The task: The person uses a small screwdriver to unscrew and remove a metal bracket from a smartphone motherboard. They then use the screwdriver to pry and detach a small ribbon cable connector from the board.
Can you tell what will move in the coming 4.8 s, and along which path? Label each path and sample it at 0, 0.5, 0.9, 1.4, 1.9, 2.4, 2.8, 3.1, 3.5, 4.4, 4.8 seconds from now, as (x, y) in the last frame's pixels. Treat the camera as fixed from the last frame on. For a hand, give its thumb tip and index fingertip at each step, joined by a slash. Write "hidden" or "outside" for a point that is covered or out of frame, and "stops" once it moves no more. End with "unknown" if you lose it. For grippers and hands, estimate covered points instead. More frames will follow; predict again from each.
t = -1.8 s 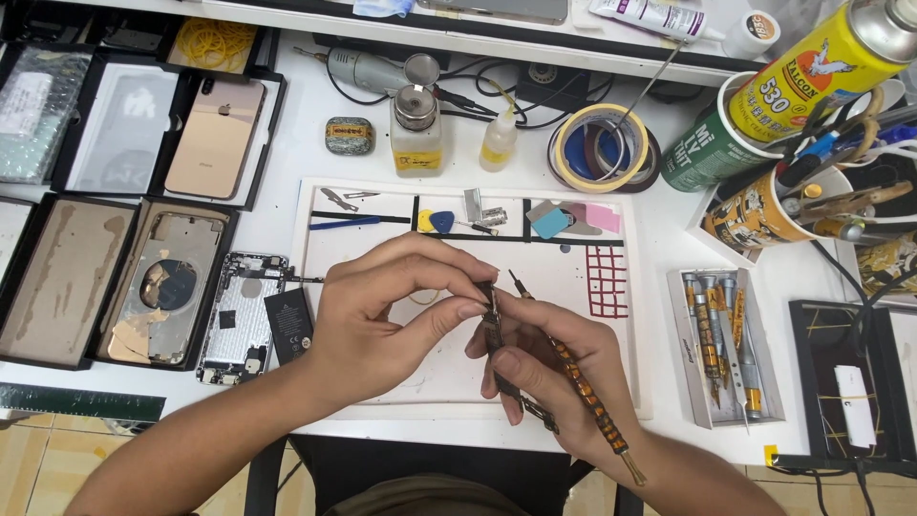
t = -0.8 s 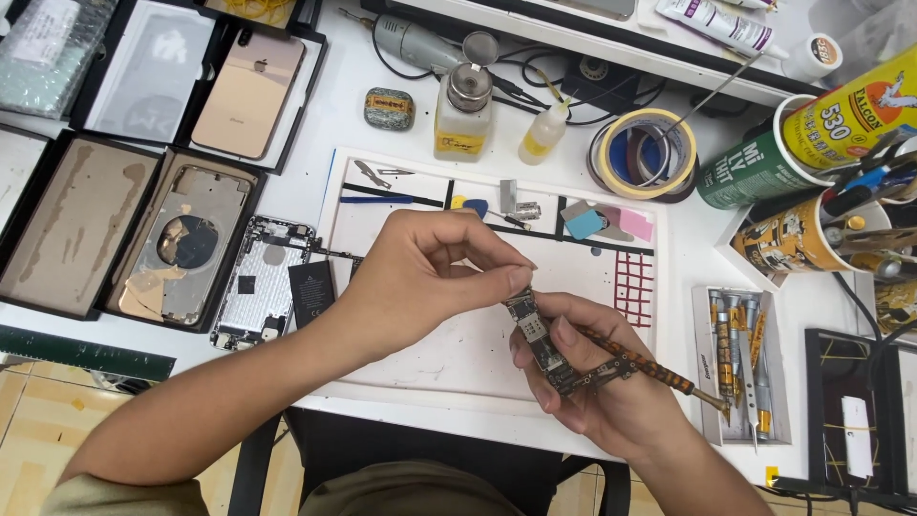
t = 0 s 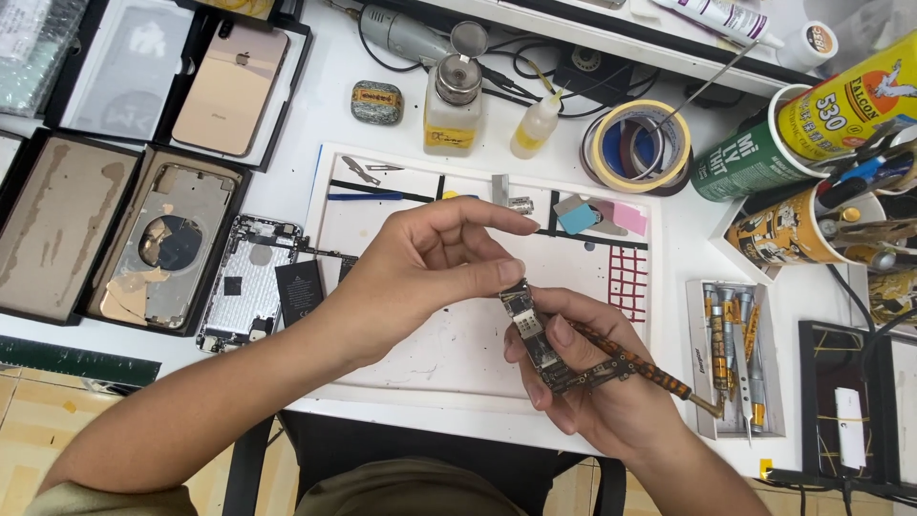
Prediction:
L-shaped smartphone motherboard: (537, 343) (557, 338) (551, 342) (561, 350) (590, 353) (598, 375) (597, 370) (580, 371) (555, 378) (537, 367) (523, 369)
orange and black patterned screwdriver: (630, 360) (641, 385) (633, 390) (646, 378) (679, 360) (689, 374) (686, 376) (667, 361) (647, 405) (695, 447) (685, 420)
left hand: (518, 277)/(530, 232) (535, 301)/(551, 277) (535, 303)/(544, 292) (534, 305)/(557, 274) (525, 307)/(573, 291) (532, 335)/(567, 315) (529, 331)/(561, 312) (523, 324)/(564, 314) (545, 338)/(556, 308) (529, 338)/(536, 320) (529, 339)/(535, 319)
right hand: (562, 328)/(523, 296) (568, 346)/(548, 273) (559, 348)/(542, 279) (579, 335)/(538, 282) (605, 329)/(562, 297) (600, 330)/(537, 343) (596, 328)/(526, 327) (592, 332)/(542, 305) (549, 375)/(548, 301) (633, 390)/(641, 354) (612, 383)/(594, 353)

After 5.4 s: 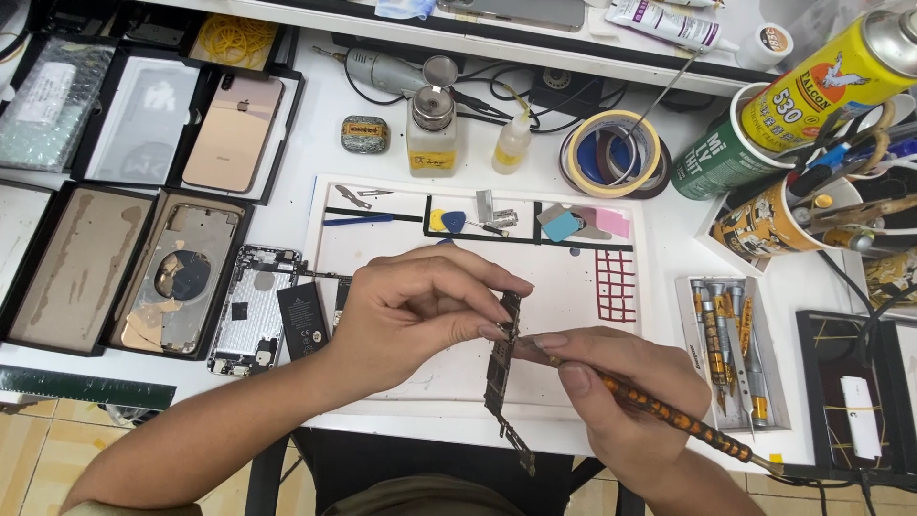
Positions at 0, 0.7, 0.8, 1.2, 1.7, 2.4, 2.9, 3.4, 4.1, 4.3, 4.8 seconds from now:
L-shaped smartphone motherboard: (500, 364) (500, 358) (499, 357) (500, 355) (501, 363) (507, 360) (510, 361) (503, 327) (509, 338) (509, 337) (501, 344)
orange and black patterned screwdriver: (648, 403) (646, 403) (646, 402) (646, 400) (649, 402) (648, 418) (640, 418) (620, 390) (624, 365) (619, 358) (600, 347)
left hand: (500, 324)/(500, 316) (501, 327)/(502, 315) (501, 326)/(502, 314) (503, 326)/(505, 315) (502, 328)/(502, 317) (506, 326)/(503, 314) (507, 319)/(504, 314) (493, 290)/(494, 281) (499, 295)/(502, 290) stops
right hand: (568, 362)/(553, 343) (572, 358)/(555, 338) (576, 360)/(558, 340) (567, 355)/(550, 335) (570, 350)/(557, 332) (541, 371)/(549, 342) (535, 358)/(545, 343) (525, 329)/(537, 316) (536, 327)/(543, 312) stops

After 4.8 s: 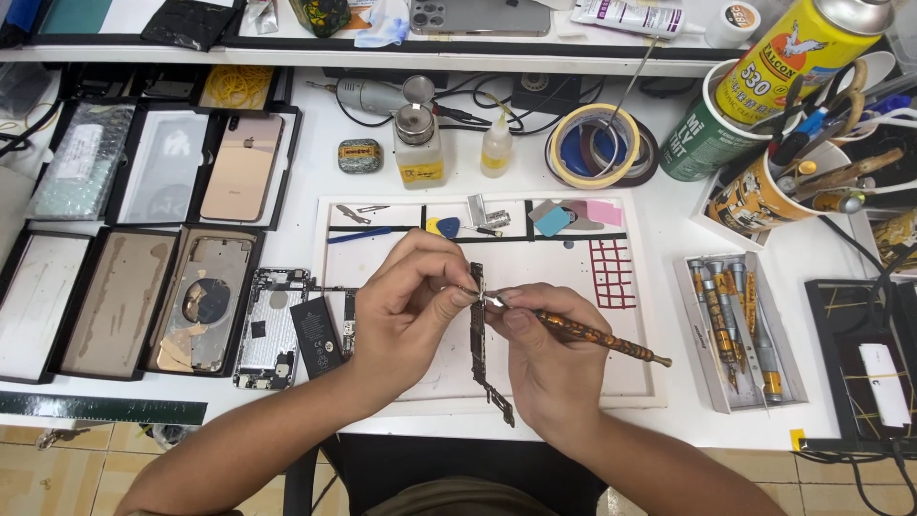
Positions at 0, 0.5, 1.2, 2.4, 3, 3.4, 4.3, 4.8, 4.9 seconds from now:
orange and black patterned screwdriver: (577, 330) (584, 356) (586, 343) (586, 353) (590, 349) (593, 345) (597, 336) (603, 330) (603, 330)
right hand: (514, 314)/(515, 301) (507, 314)/(506, 301) (509, 311)/(509, 297) (509, 311)/(508, 296) (503, 311)/(504, 299) (506, 308)/(510, 298) (507, 297)/(509, 289) stops

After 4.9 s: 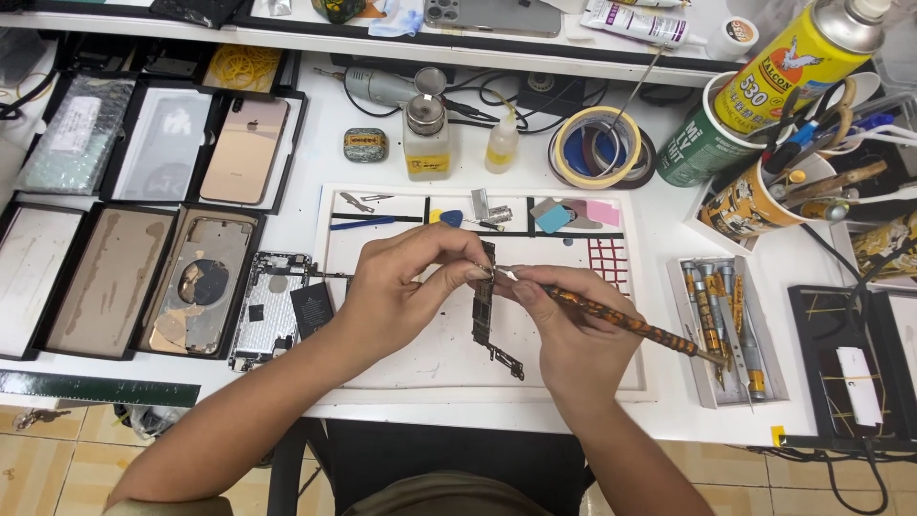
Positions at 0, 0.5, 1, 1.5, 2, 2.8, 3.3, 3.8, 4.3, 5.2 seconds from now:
L-shaped smartphone motherboard: (483, 302) (475, 258) (565, 479) outside outside outside outside outside outside outside
orange and black patterned screwdriver: (612, 315) (664, 276) (698, 477) outside outside outside outside outside outside outside
left hand: (477, 264)/(486, 258) (469, 233)/(467, 226) (524, 437)/(522, 437) outside outside outside outside outside outside outside
right hand: (519, 280)/(522, 275) (594, 255)/(572, 271) (552, 487)/outside outside outside outside outside outside outside outside

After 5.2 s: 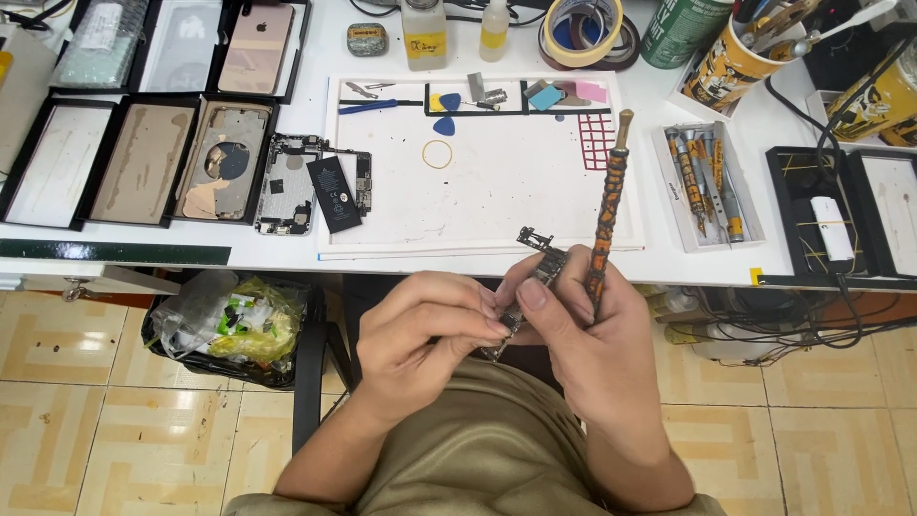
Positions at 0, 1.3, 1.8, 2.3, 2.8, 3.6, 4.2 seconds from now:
L-shaped smartphone motherboard: (521, 301) (454, 259) (455, 257) (442, 252) (438, 245) (446, 239) (447, 239)
orange and black patterned screwdriver: (608, 215) (605, 373) (600, 365) (590, 358) (583, 350) (585, 342) (592, 315)
left hand: (486, 331)/(498, 324) (454, 321)/(449, 312) (449, 318)/(450, 314) (441, 304)/(441, 304) (443, 295)/(440, 294) (451, 292)/(446, 289) (449, 289)/(445, 287)
right hand: (534, 281)/(578, 316) (540, 354)/(524, 331) (535, 350)/(519, 324) (507, 338)/(496, 314) (500, 321)/(493, 304) (510, 312)/(507, 296) (503, 308)/(497, 293)

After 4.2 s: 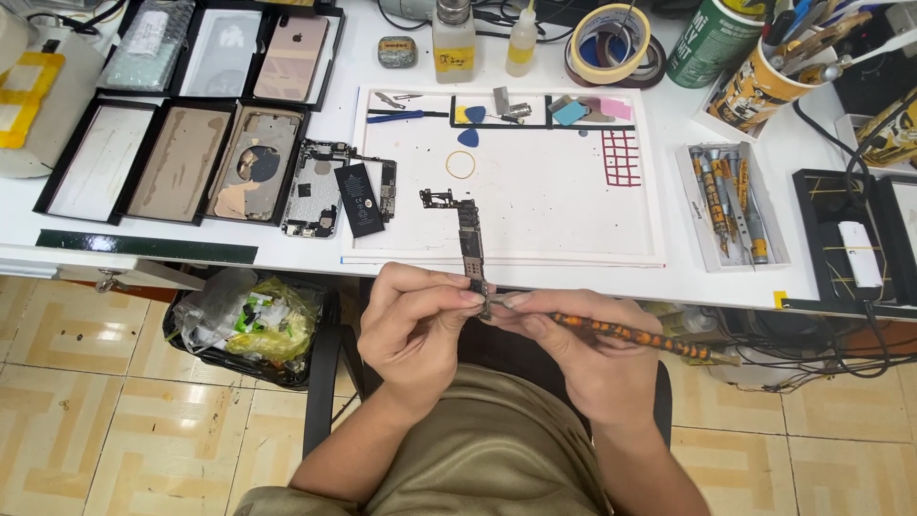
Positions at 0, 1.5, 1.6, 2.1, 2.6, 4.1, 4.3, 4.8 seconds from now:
L-shaped smartphone motherboard: (471, 249) (485, 251) (487, 251) (498, 251) (488, 255) (499, 253) stops
orange and black patterned screwdriver: (613, 331) (626, 322) (629, 324) (644, 351) (640, 342) (642, 366) (649, 352) (638, 342)
left hand: (471, 298)/(468, 296) (485, 295)/(485, 296) (487, 296)/(487, 299) (486, 296)/(488, 296) (486, 297)/(486, 295) (488, 295)/(488, 295) (489, 306)/(489, 300) (481, 311)/(487, 303)
right hand: (524, 320)/(518, 304) (526, 310)/(518, 304) (532, 309)/(522, 303) (534, 323)/(524, 315) (534, 315)/(523, 306) (532, 319)/(519, 308) (542, 325)/(534, 316) (549, 331)/(533, 315)

